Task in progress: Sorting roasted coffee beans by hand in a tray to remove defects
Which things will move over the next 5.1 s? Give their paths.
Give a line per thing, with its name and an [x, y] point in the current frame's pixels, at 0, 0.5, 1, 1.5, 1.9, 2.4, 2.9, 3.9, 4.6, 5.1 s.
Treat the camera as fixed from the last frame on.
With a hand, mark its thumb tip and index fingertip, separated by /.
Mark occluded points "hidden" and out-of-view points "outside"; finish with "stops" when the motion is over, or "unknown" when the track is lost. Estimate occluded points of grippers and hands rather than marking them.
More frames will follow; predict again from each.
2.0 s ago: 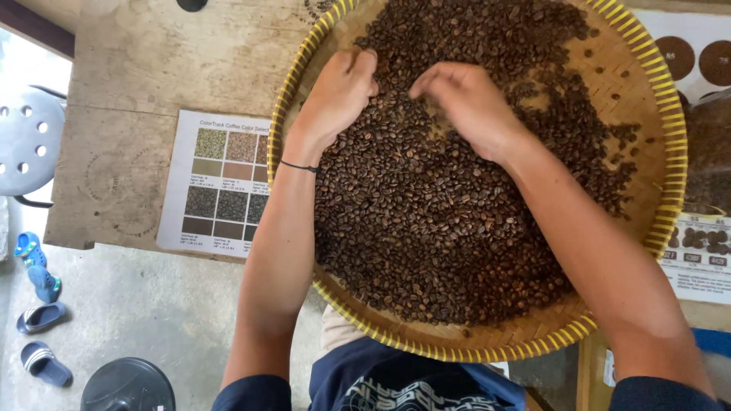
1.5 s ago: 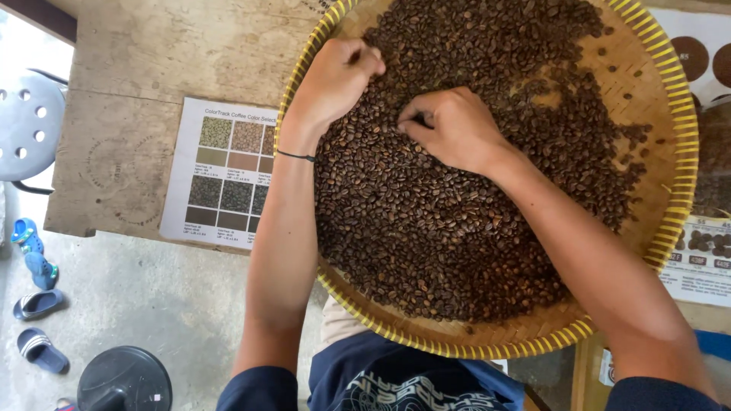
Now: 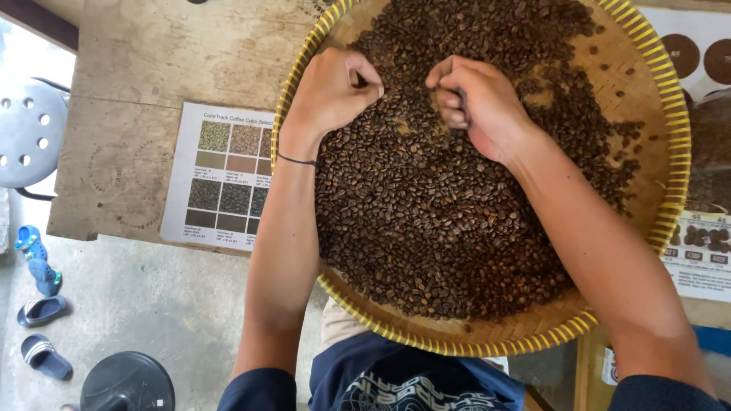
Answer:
handful of picked coffee beans: hidden hidden hidden hidden [362, 70] [360, 68] [340, 56] [547, 127] hidden hidden
left hand: [379, 93]/[382, 93] [375, 57]/[355, 75] [336, 15]/[328, 48] [314, 15]/[314, 44] [354, 28]/[375, 31] [349, 25]/[346, 55] [327, 24]/[343, 27] [597, 89]/[650, 63] [533, 192]/[535, 145] [467, 200]/[447, 139]
right hand: [444, 86]/[435, 87] [442, 70]/[430, 91] [384, 104]/[380, 100] [370, 88]/[369, 80] [408, 31]/[405, 41] [404, 29]/[389, 28] [393, 116]/[377, 101] [565, 97]/[551, 82] outside [729, 77]/[705, 69]

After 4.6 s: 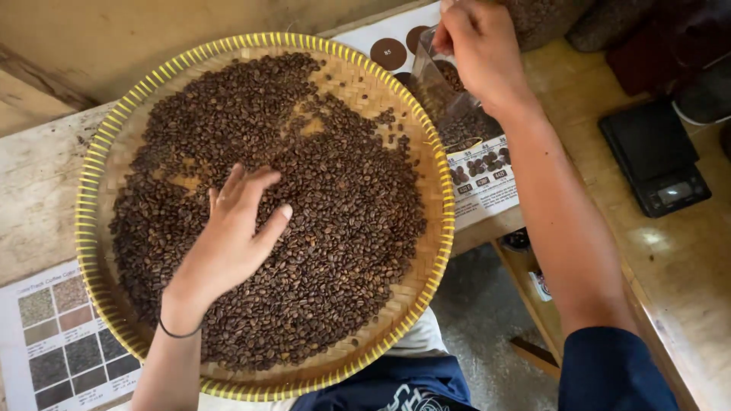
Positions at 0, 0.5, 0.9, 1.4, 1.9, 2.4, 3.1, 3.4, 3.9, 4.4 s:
left hand: [291, 215]/[283, 177] [264, 244]/[225, 205] [244, 261]/[226, 223] [85, 270]/[103, 272] [122, 175]/[150, 163] [299, 113]/[299, 79] [281, 158]/[284, 123] [256, 211]/[266, 180] [252, 233]/[263, 206] [256, 227]/[256, 197]
right hand: [448, 18]/[441, 48] [347, 77]/[330, 79] [160, 206]/[152, 200] [136, 251]/[128, 241] [193, 184]/[208, 195] [290, 51]/[297, 75] [279, 67]/[284, 90] [259, 75]/[266, 101] [225, 100]/[227, 116] [239, 106]/[224, 117]

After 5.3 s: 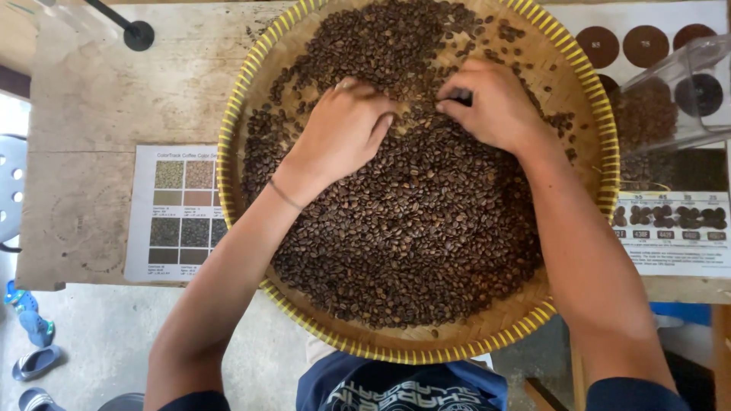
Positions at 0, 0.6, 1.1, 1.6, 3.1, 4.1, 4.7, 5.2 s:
left hand: [395, 120]/[404, 113] [423, 97]/[423, 98] [381, 76]/[401, 81] [402, 90]/[405, 82] [387, 82]/[394, 79] [392, 84]/[407, 102] [430, 125]/[433, 124] [432, 129]/[436, 125]
right hand: [438, 109]/[442, 99] [446, 86]/[441, 80] [447, 87]/[443, 80] [434, 86]/[431, 81] [408, 102]/[408, 95] [428, 118]/[420, 120] [465, 55]/[471, 78] [449, 74]/[446, 95]

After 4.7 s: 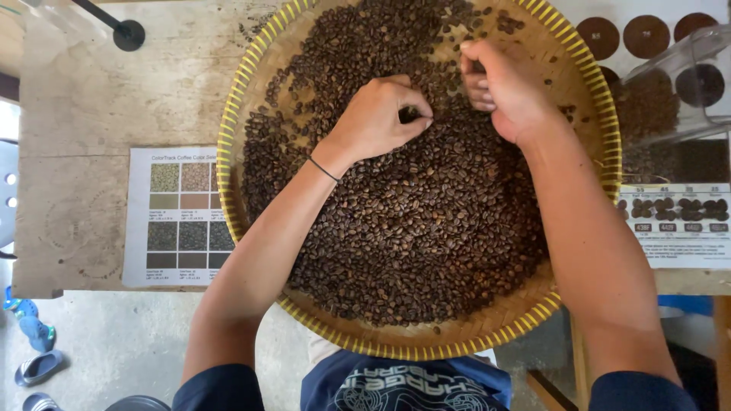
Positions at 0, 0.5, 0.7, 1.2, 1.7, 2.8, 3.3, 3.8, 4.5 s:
left hand: [429, 122]/[432, 121] [431, 126]/[435, 122] [415, 105]/[428, 110] [356, 55]/[372, 54] [388, 103]/[391, 98] [378, 53]/[366, 62] [385, 75]/[396, 80] [391, 122]/[396, 115] [401, 124]/[398, 123]
right hand: [463, 50]/[470, 74] [447, 70]/[445, 91] [445, 69]/[455, 95] [419, 121]/[420, 125] [457, 60]/[445, 75] [442, 91]/[430, 90] [411, 102]/[406, 98] [415, 86]/[407, 75] [423, 82]/[418, 83]

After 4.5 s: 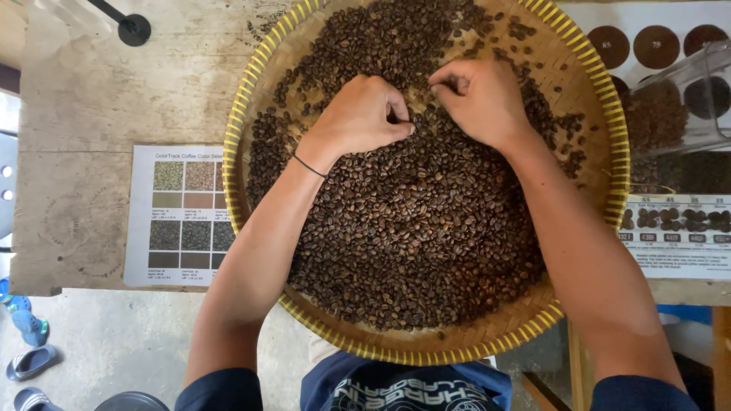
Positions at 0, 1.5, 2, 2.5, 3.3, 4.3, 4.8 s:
left hand: [411, 128]/[408, 127] [410, 103]/[420, 115] [405, 138]/[408, 137] [382, 71]/[372, 83] [366, 56]/[383, 65] [330, 98]/[341, 94] [337, 121]/[335, 118]
right hand: [434, 86]/[429, 87] [427, 124]/[428, 121] [422, 133]/[418, 129] [439, 113]/[434, 109] [464, 61]/[466, 72] [429, 116]/[428, 112] [423, 113]/[429, 118]

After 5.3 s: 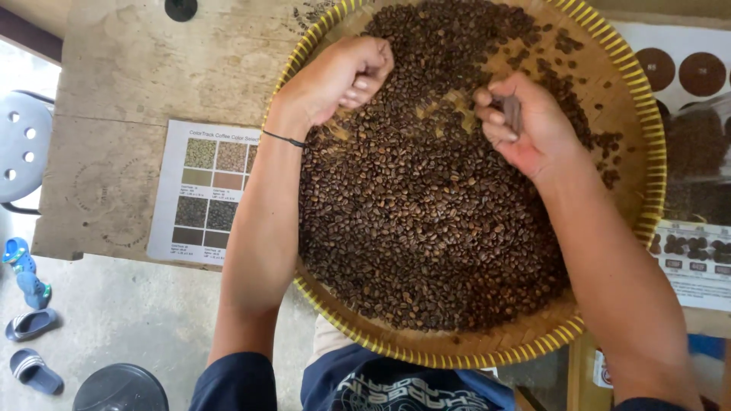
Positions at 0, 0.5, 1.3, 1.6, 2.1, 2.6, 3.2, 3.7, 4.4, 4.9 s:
left hand: [378, 69]/[369, 74] [380, 36]/[390, 68] [362, 117]/[356, 116] [327, 72]/[325, 90] [307, 114]/[331, 124] [314, 144]/[322, 148] [297, 111]/[297, 110] [316, 147]/[331, 141] [321, 142]/[318, 150] [291, 104]/[290, 107]
right hand: [492, 94]/[504, 92] [486, 73]/[463, 105] [402, 117]/[390, 120] [359, 138]/[356, 131] [376, 116]/[367, 115] [348, 124]/[345, 134] [351, 145]/[350, 138] [338, 149]/[329, 144] [334, 149]/[333, 142] [354, 106]/[354, 101]

